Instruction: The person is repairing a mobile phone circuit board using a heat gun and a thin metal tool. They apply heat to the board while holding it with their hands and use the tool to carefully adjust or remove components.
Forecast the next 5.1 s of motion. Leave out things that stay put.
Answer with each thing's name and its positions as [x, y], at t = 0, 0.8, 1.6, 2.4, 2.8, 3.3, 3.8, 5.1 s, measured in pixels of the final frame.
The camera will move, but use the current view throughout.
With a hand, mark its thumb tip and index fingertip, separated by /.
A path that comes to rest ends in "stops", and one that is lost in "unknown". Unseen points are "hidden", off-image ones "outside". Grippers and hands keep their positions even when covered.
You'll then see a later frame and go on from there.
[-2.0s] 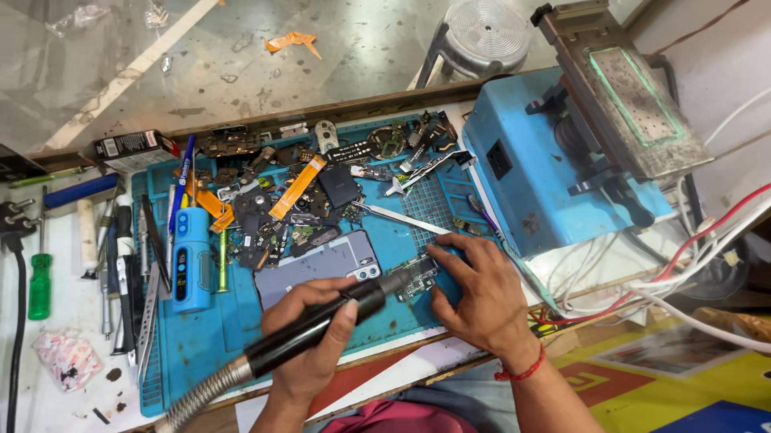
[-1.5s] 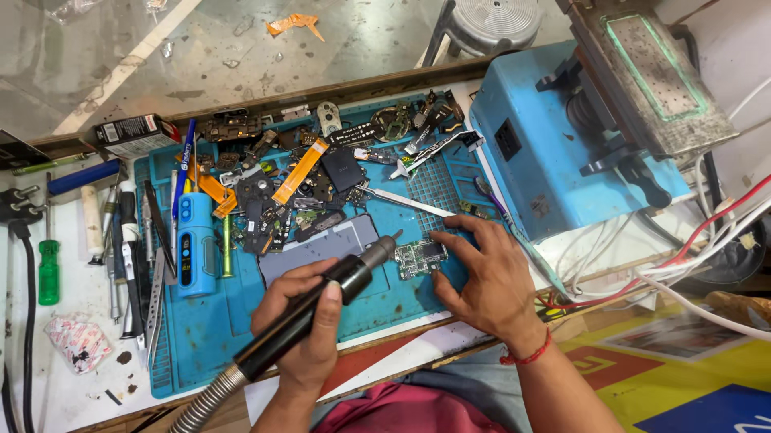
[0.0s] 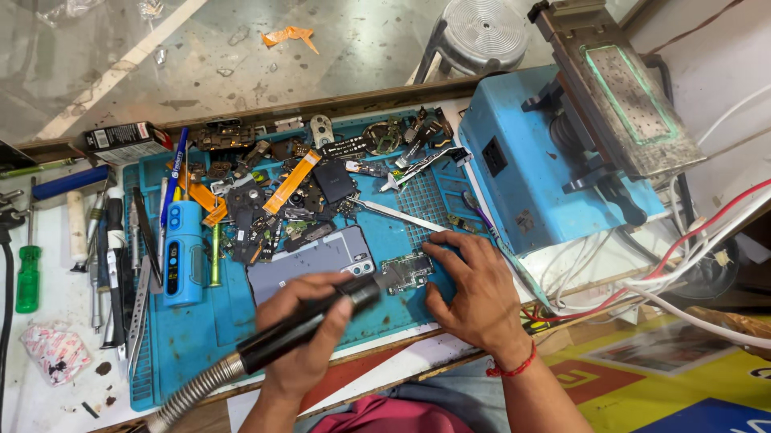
black heat gun with hose: [307, 324] [305, 322] [307, 325] [311, 329] [300, 323] [291, 322] [297, 327] [300, 328]
left hand: [348, 305]/[334, 296] [343, 302]/[326, 295] [348, 305]/[334, 296] [357, 314]/[337, 308] [339, 301]/[325, 295] [325, 298]/[309, 299] [332, 306]/[319, 298] [335, 304]/[320, 299]

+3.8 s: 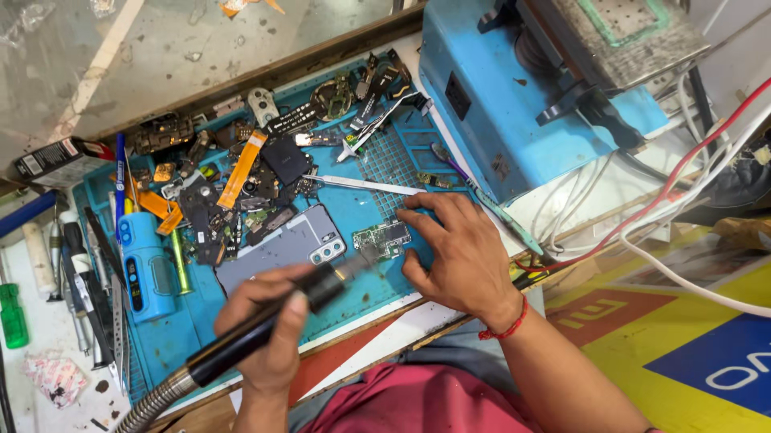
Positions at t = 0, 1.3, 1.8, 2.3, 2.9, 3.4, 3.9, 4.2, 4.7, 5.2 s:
small green phone circuit board: [382, 241] [381, 243] [381, 250] [382, 249] [378, 245] [378, 251] [376, 255] [376, 257] [378, 255] [382, 248]
left hand: [299, 298]/[288, 290] [306, 293]/[293, 290] [298, 288]/[287, 286] [297, 288]/[286, 286] [318, 297]/[301, 290] [303, 297]/[285, 287] [299, 304]/[283, 298] [289, 298]/[272, 296] [292, 293]/[278, 292] [302, 284]/[289, 283]
right hand: [411, 252]/[402, 212] [413, 257]/[399, 213] [415, 254]/[395, 220] [410, 250]/[394, 218] [409, 248]/[397, 214] [409, 254]/[398, 225] [407, 255]/[393, 226] [407, 255]/[392, 226] [411, 252]/[396, 225] [412, 246]/[397, 219]

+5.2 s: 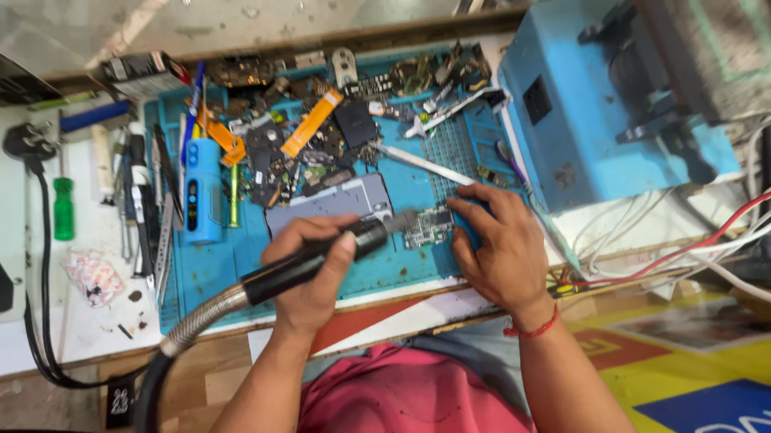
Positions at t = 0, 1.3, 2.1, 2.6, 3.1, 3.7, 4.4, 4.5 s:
black heat gun with hose: [314, 261] [323, 269] [321, 262] [325, 263] [322, 270] [317, 258] [333, 273] [324, 255]
left hand: [350, 240]/[335, 238] [363, 250]/[347, 247] [359, 245]/[345, 240] [364, 251]/[350, 245] [362, 256]/[349, 246] [350, 240]/[334, 232] [374, 264]/[358, 250] [360, 241]/[343, 231]
right hand: [457, 231]/[450, 201] [462, 228]/[453, 198] [439, 247]/[452, 194] stops

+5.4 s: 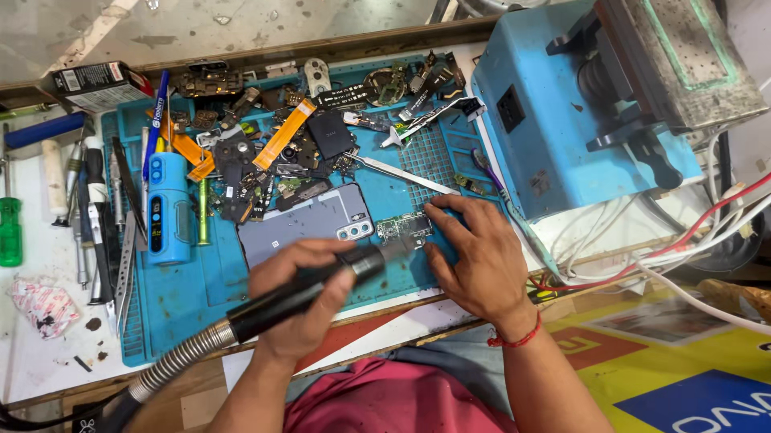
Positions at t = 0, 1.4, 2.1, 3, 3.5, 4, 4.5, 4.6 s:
black heat gun with hose: [306, 293] [299, 276] [299, 285] [304, 291] [305, 285] [309, 279] [288, 284] [290, 300]
small green phone circuit board: [404, 231] [425, 243] stops
left hand: [350, 277]/[334, 265] [335, 251]/[320, 252] [335, 262]/[321, 263] [345, 268]/[327, 264] [346, 265]/[329, 259] [353, 260]/[335, 252] [327, 258]/[316, 261] [334, 281]/[319, 278]
right hand: [430, 248]/[427, 207] [432, 274]/[428, 212] [435, 266]/[449, 223] [438, 255]/[444, 216] [436, 259]/[440, 220] [438, 259]/[444, 216] stops

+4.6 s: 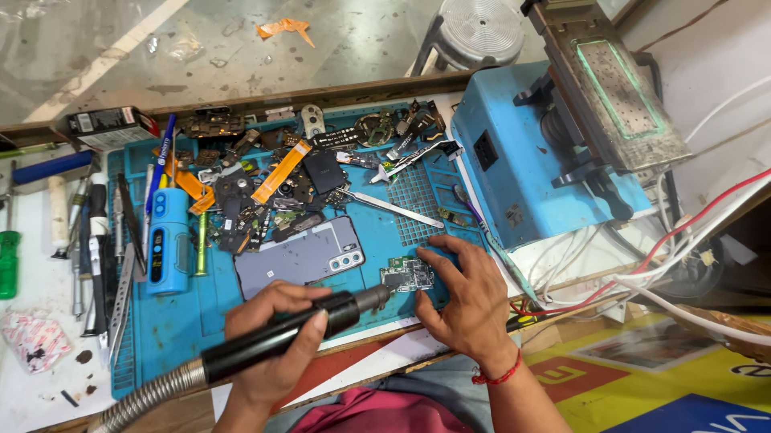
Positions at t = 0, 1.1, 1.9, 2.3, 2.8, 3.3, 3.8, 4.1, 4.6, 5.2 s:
black heat gun with hose: [281, 337] [284, 345] [285, 328] [284, 331] [281, 336] [279, 336] [292, 323] [302, 329] [273, 345] [282, 352]
small green phone circuit board: [407, 275] [407, 278] [406, 279] [404, 280] [400, 275] [397, 267] [398, 267] [399, 266] [397, 269] [401, 260]
left hand: [323, 317]/[309, 314] [326, 322]/[308, 319] [325, 306]/[308, 301] [329, 310]/[308, 304] [322, 314]/[305, 311] [323, 315]/[302, 305] [340, 319]/[314, 300] [347, 320]/[321, 301] [315, 313]/[292, 310] [320, 322]/[299, 318]
right hand: [421, 291]/[422, 250] [423, 295]/[421, 254] [422, 295]/[421, 254] [420, 297]/[418, 254] [416, 293]/[412, 251] [413, 285]/[419, 243] [416, 285]/[417, 242] [416, 285]/[416, 242] [415, 287]/[412, 237] [404, 282]/[426, 255]

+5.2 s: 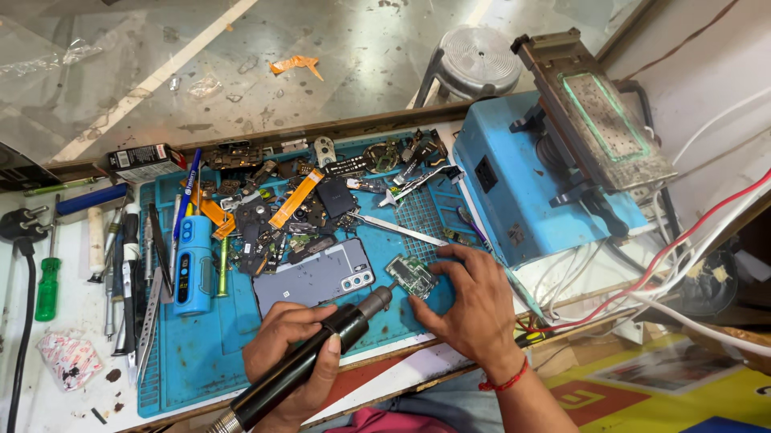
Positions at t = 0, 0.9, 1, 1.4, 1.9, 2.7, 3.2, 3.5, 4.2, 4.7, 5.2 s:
black heat gun with hose: [301, 364] [299, 339] [304, 348] [301, 344] [308, 350] [299, 344] [297, 337] [303, 339] [304, 338] [304, 341] [305, 347]
small green phone circuit board: [412, 277] [409, 291] stops
left hand: [336, 335]/[317, 332] [334, 317]/[318, 315] [342, 328]/[327, 324] [338, 324]/[322, 319] [347, 331]/[329, 323] [338, 319]/[321, 315] [332, 314]/[317, 310] [340, 319]/[324, 312] [339, 318]/[322, 311] [343, 323]/[325, 313] [345, 329]/[329, 319]
right hand: [415, 298]/[436, 271] [418, 317]/[414, 269] [422, 320]/[416, 269] stops

